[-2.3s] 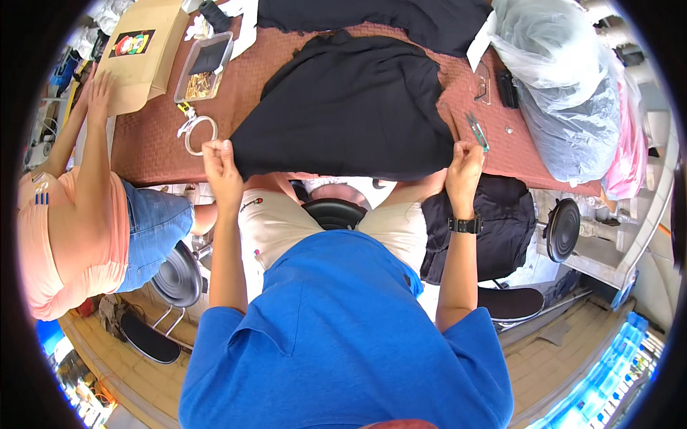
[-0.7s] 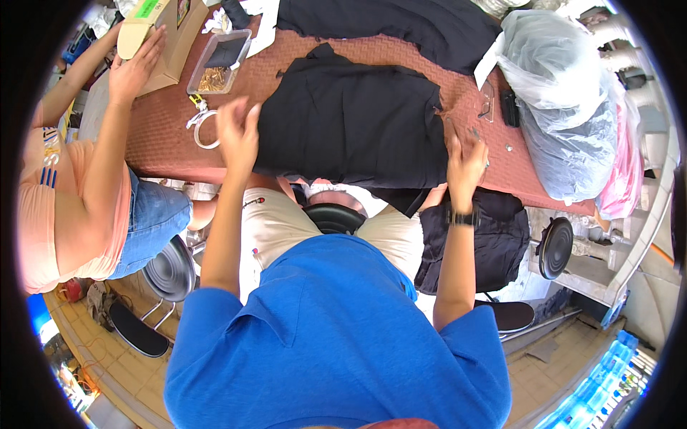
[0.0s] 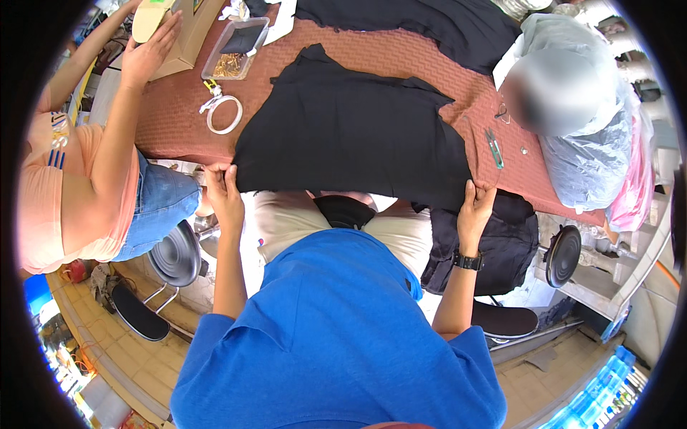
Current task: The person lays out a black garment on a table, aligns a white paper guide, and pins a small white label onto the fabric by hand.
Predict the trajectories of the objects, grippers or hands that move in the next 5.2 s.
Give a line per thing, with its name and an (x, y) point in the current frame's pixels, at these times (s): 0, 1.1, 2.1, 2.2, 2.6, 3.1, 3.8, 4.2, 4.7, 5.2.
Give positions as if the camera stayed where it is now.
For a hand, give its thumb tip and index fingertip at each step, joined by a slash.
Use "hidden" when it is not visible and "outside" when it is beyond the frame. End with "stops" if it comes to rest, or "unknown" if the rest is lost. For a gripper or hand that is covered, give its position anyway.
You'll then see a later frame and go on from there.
black sleeveless garment: (349, 137) (365, 114) (351, 116) (357, 118) (359, 115) (367, 116) (378, 116) (378, 118) (374, 119) (338, 113)
white notched paper guide: (507, 62) (507, 62) (507, 62) (507, 62) (507, 62) (507, 62) (507, 62) (507, 62) (508, 54) (409, 99)
left hand: (232, 166)/(230, 167) (318, 35)/(312, 29) (417, 76)/(423, 69) (390, 54)/(393, 45) (316, 34)/(310, 32) (411, 50)/(409, 45) (424, 54)/(417, 43) (422, 54)/(415, 48) (420, 51)/(417, 47) (424, 38)/(418, 49)
right hand: (469, 182)/(474, 184) (437, 67)/(446, 63) (431, 73)/(428, 65) (427, 74)/(425, 66) (422, 75)/(423, 61) (423, 76)/(423, 65) (451, 67)/(461, 65) (423, 77)/(429, 64) (491, 78)/(496, 67) (421, 88)/(421, 77)

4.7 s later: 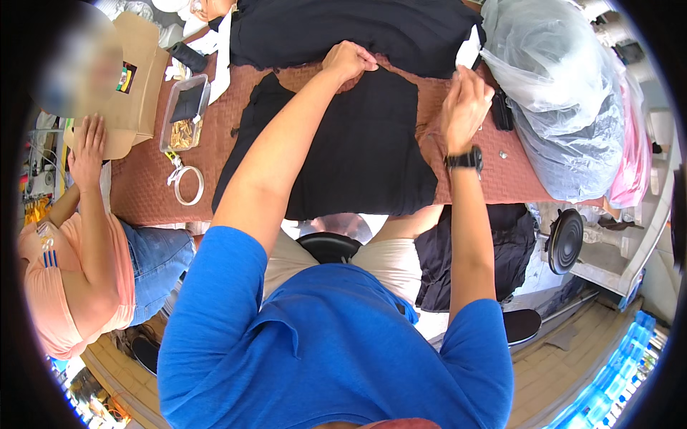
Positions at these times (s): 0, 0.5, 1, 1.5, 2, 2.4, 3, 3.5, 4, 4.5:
black sleeveless garment: (338, 150) (297, 156) stops
white notched paper guide: (468, 50) (362, 131) (364, 130) (358, 118) (358, 115) (357, 115) (357, 113) (356, 114) (352, 115) (363, 108)
left hand: (374, 65)/(370, 61) (375, 49)/(372, 62) (367, 182)/(376, 150) (365, 171)/(366, 141) (364, 167)/(366, 137) (364, 166)/(364, 136) (368, 166)/(366, 136) (369, 166)/(366, 137) (368, 163)/(362, 134) (328, 169)/(324, 153)
right hand: (453, 84)/(457, 69) (374, 116)/(373, 103) (382, 77)/(375, 65) (380, 79)/(377, 65) (378, 76)/(378, 65) (377, 75)/(378, 65) (383, 76)/(383, 64) (383, 75)/(384, 63) (375, 85)/(389, 66) (354, 113)/(381, 92)

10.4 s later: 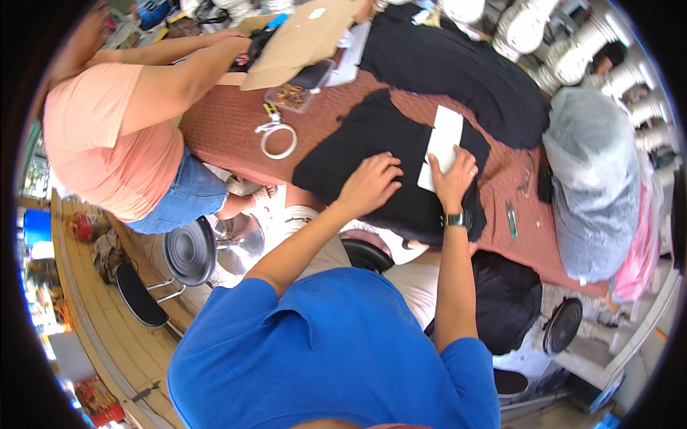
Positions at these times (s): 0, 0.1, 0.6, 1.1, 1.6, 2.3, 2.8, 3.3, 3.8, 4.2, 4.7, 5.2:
left hand: (397, 186)/(398, 174) (396, 186)/(397, 174) (420, 196)/(426, 174) (422, 172)/(428, 163) (411, 177)/(412, 173) (415, 190)/(426, 184) (424, 191)/(431, 186) (426, 189)/(432, 181) stops
right hand: (430, 156)/(458, 146) (430, 156)/(457, 146) (467, 134)/(470, 126) (460, 132)/(463, 120) (462, 131)/(464, 123) (464, 131)/(463, 120) (459, 126)/(463, 120) stops

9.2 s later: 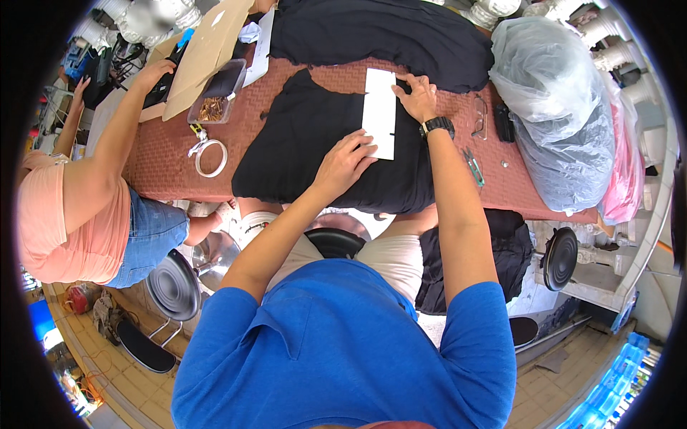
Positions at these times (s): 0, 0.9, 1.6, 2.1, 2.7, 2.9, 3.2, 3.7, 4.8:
left hand: (373, 160)/(375, 149) (373, 160)/(375, 150) (374, 160)/(374, 150) (374, 160)/(374, 151) (373, 160)/(374, 150) (372, 160)/(374, 150) (373, 160)/(374, 150) (373, 159)/(375, 149) (381, 143)/(383, 128)

